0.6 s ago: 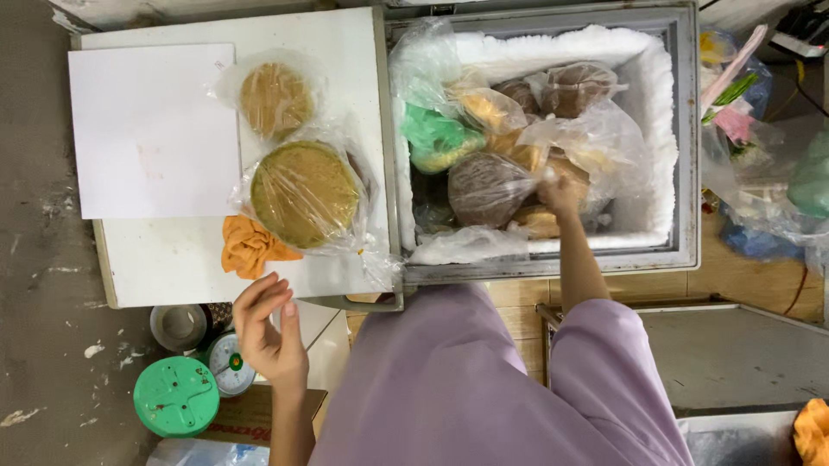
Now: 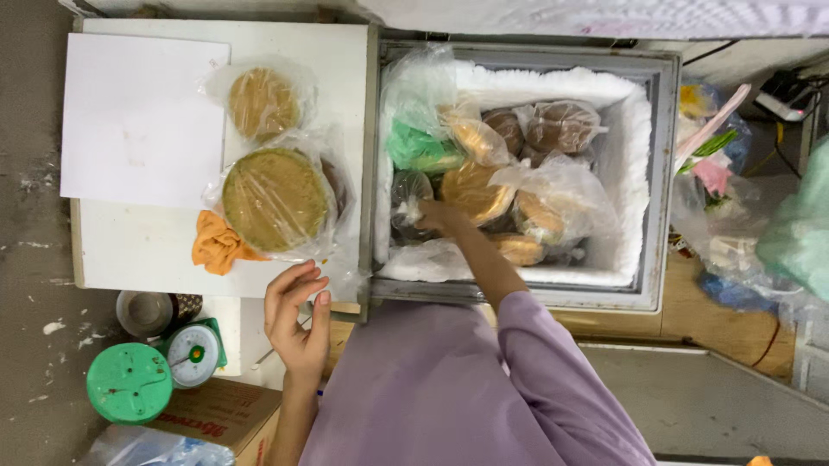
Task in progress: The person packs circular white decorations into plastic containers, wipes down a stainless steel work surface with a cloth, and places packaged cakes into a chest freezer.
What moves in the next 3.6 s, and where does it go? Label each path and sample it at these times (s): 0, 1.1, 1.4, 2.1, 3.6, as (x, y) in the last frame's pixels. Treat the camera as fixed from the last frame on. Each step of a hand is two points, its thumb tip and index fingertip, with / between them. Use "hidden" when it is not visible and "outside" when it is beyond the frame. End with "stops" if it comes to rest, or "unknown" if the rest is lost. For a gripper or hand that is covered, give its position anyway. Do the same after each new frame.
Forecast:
dark brown cake in clear bag: (503, 128) (516, 142) (528, 153) (464, 193) (387, 186)
round chocolate cake in plastic wrap: (412, 205) (403, 174) (403, 174) (403, 174) hidden
left hand: (325, 289)/(323, 279) (391, 296)/(389, 285) (401, 299)/(399, 284) (481, 251)/(420, 172) unknown
right hand: (422, 211)/(429, 191) (530, 165)/(526, 144) (538, 178)/(537, 163) (519, 182)/(514, 181) (504, 378)/(510, 366)

